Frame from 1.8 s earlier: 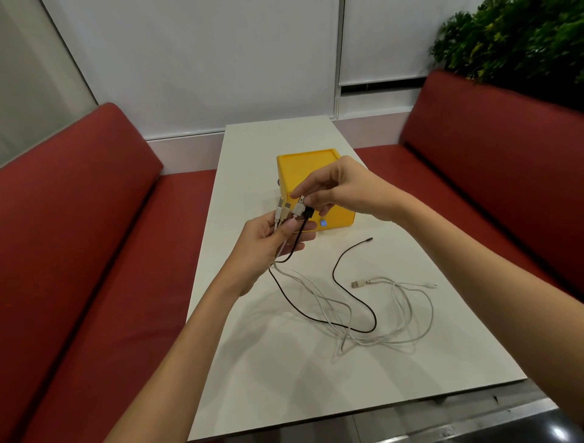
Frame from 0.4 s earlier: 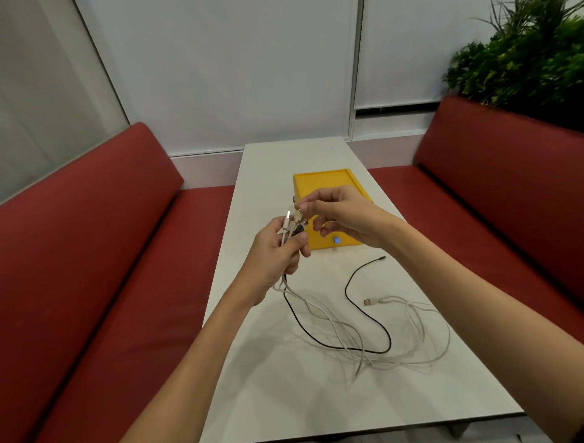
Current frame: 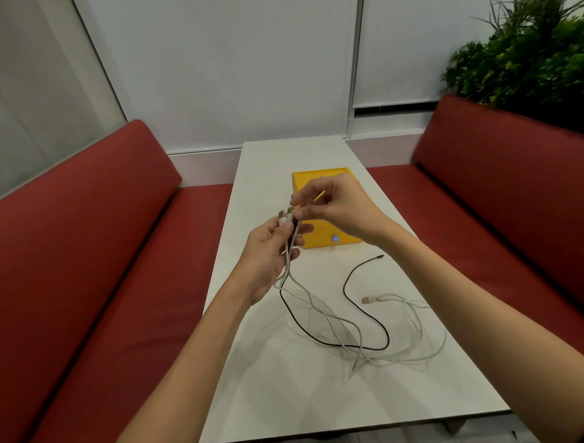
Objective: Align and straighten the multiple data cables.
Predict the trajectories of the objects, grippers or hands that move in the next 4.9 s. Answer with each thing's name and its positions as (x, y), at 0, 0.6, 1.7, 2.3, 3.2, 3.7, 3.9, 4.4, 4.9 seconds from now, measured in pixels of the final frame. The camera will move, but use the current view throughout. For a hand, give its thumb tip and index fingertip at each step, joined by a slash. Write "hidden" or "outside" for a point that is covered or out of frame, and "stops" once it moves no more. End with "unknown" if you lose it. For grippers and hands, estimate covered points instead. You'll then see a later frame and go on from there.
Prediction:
bundle of white and black data cables: (319, 311) (336, 290) (317, 313) (322, 294) (297, 273) (273, 278) (273, 282) (301, 294) (325, 310)
left hand: (291, 221)/(304, 218) (314, 227)/(310, 220) (255, 239)/(269, 236) (285, 214)/(293, 216) (205, 198)/(214, 205) (161, 226)/(166, 229) (169, 222)/(174, 228) (268, 214)/(276, 225) (316, 256)/(337, 271)
right hand: (297, 213)/(295, 206) (325, 135)/(324, 129) (364, 294)/(366, 285) (332, 180)/(344, 187) (378, 229)/(378, 233) (421, 193)/(419, 197) (401, 188)/(396, 189) (352, 240)/(343, 237) (325, 249)/(315, 243)

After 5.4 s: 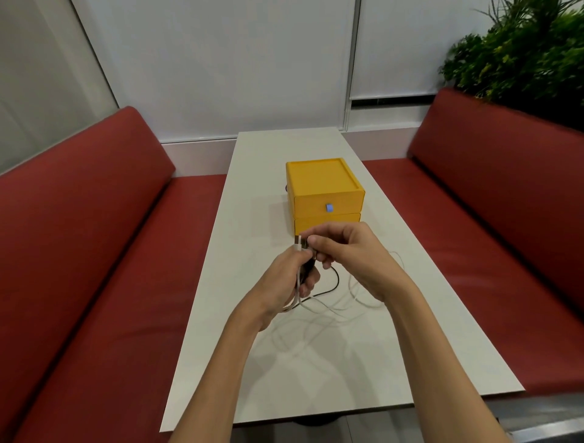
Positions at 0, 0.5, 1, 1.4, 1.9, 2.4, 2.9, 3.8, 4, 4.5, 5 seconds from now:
bundle of white and black data cables: (315, 296) (311, 295) (313, 295) (315, 292) (315, 289) (316, 289) (320, 296) (321, 296) (321, 296) (319, 293) (313, 251)
left hand: (308, 249)/(320, 263) (301, 242)/(319, 256) (303, 247)/(327, 263) (307, 248)/(325, 250) (311, 235)/(320, 231) (327, 241)/(330, 251) (309, 223)/(327, 239) (314, 231)/(333, 250) (326, 243)/(319, 278) (323, 247)/(327, 255) (303, 176)/(317, 181)
right hand: (311, 239)/(301, 238) (309, 236)/(303, 232) (308, 252)/(300, 236) (311, 240)/(314, 238) (298, 229)/(302, 226) (310, 232)/(306, 221) (324, 221)/(318, 210) (324, 234)/(324, 226) (326, 250)/(319, 243) (307, 233)/(307, 236) (326, 184)/(282, 192)

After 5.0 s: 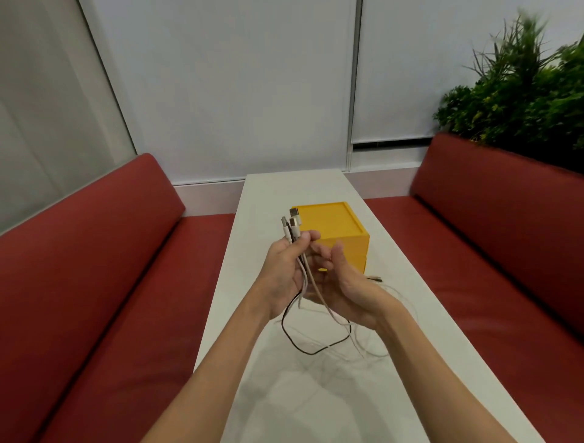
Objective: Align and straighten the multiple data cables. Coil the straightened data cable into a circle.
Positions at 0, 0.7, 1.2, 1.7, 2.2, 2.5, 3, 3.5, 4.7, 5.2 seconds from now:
bundle of white and black data cables: (319, 306) (332, 296) (329, 302) (335, 323) (334, 331) (330, 330) (334, 336) (316, 332) (324, 334) (325, 335)
left hand: (309, 231)/(322, 236) (296, 236)/(290, 225) (295, 250)/(294, 242) (306, 257)/(311, 247) (309, 260)/(308, 247) (305, 274)/(309, 271) (309, 276)/(310, 255) (299, 266)/(297, 250) (312, 275)/(312, 252) (314, 280)/(320, 272)
right hand: (331, 243)/(289, 246) (307, 272)/(304, 291) (308, 292)/(307, 308) (302, 305)/(299, 315) (304, 281)/(296, 297) (302, 281)/(297, 300) (300, 292)/(298, 314) (317, 288)/(310, 263) (311, 295)/(312, 304) (309, 299)/(309, 307)

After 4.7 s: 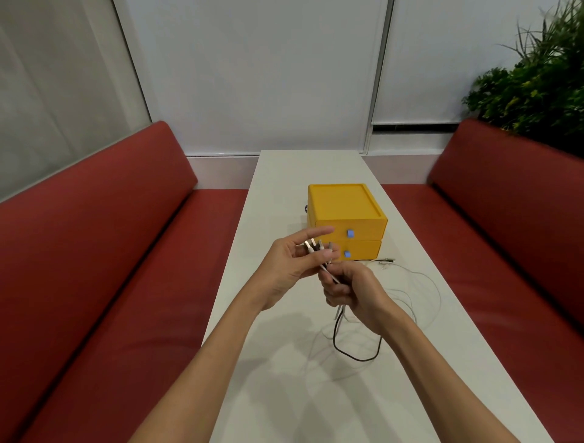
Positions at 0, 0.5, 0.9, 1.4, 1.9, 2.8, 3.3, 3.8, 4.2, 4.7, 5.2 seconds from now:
bundle of white and black data cables: (340, 312) (341, 314) (333, 308) (334, 263) (312, 296) (337, 279) (358, 236) (381, 236) (401, 233) (384, 229) (355, 182)
left hand: (332, 254)/(334, 230) (333, 258)/(340, 251) (324, 241)/(327, 236) (255, 225)/(252, 218) (293, 190)/(295, 184) (309, 164)/(314, 157) (287, 137)/(291, 131) (247, 189)/(246, 178) (276, 235)/(275, 239) (323, 218)/(340, 218) (272, 177)/(289, 171)
right hand: (329, 273)/(331, 282) (327, 277)/(327, 285) (315, 260)/(302, 259) (338, 262)/(337, 279) (325, 222)/(312, 235) (309, 205)/(304, 212) (316, 183)/(313, 195) (355, 222)/(352, 231) (365, 216)/(362, 223) (344, 213)/(342, 225) (381, 198)/(367, 198)

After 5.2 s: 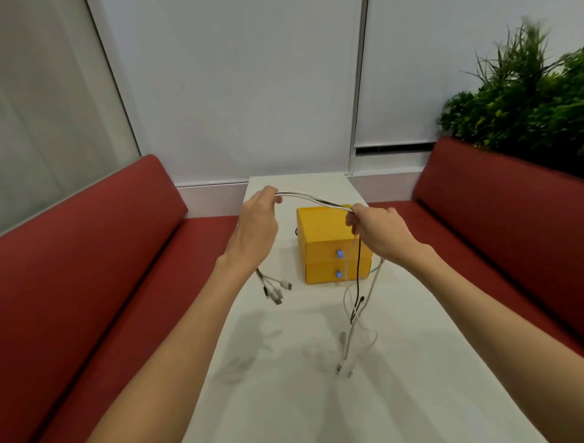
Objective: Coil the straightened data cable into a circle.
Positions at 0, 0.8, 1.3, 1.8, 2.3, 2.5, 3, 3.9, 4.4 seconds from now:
bundle of white and black data cables: (338, 206) (288, 200) (314, 248) (320, 239) (308, 244) (307, 247) (298, 263) (291, 280) (283, 278)
left hand: (259, 205)/(274, 199) (217, 164)/(232, 167) (280, 222)/(295, 217) (254, 262)/(266, 260) (211, 263)/(222, 264) (210, 270)/(221, 274) (273, 313)/(243, 276) (319, 199)/(323, 221) (329, 207)/(330, 227)
right hand: (364, 219)/(351, 219) (383, 288)/(378, 276) (318, 220)/(310, 220) (386, 235)/(370, 235) (402, 243)/(395, 245) (405, 247)/(398, 247) (386, 214)/(377, 216) (365, 242)/(363, 258) (342, 242)/(341, 206)

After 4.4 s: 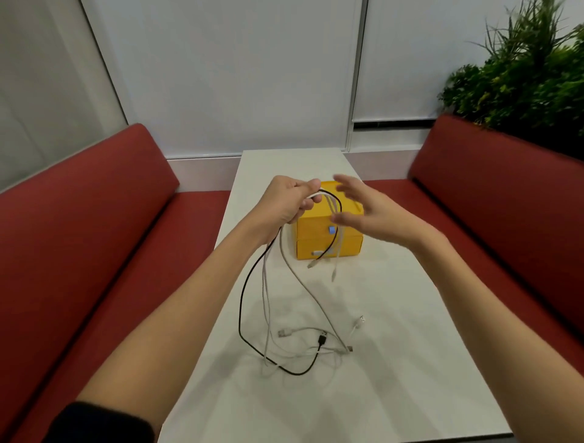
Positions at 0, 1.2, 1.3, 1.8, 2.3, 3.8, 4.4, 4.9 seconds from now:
bundle of white and black data cables: (271, 251) (297, 193) (295, 192) (323, 212) (333, 179) (312, 187) (294, 175) (307, 187)
left hand: (320, 179)/(321, 200) (250, 183)/(242, 198) (268, 178)/(258, 194) (307, 189)/(295, 207) (265, 187)/(256, 204) (185, 164)/(182, 163) (123, 143)/(120, 138) (112, 146)/(106, 136)
right hand: (333, 216)/(334, 178) (397, 228)/(390, 226) (378, 228)/(372, 199) (298, 202)/(288, 167) (352, 178)/(354, 182) (390, 211)/(379, 212) (446, 220)/(439, 225) (486, 239)/(478, 251)

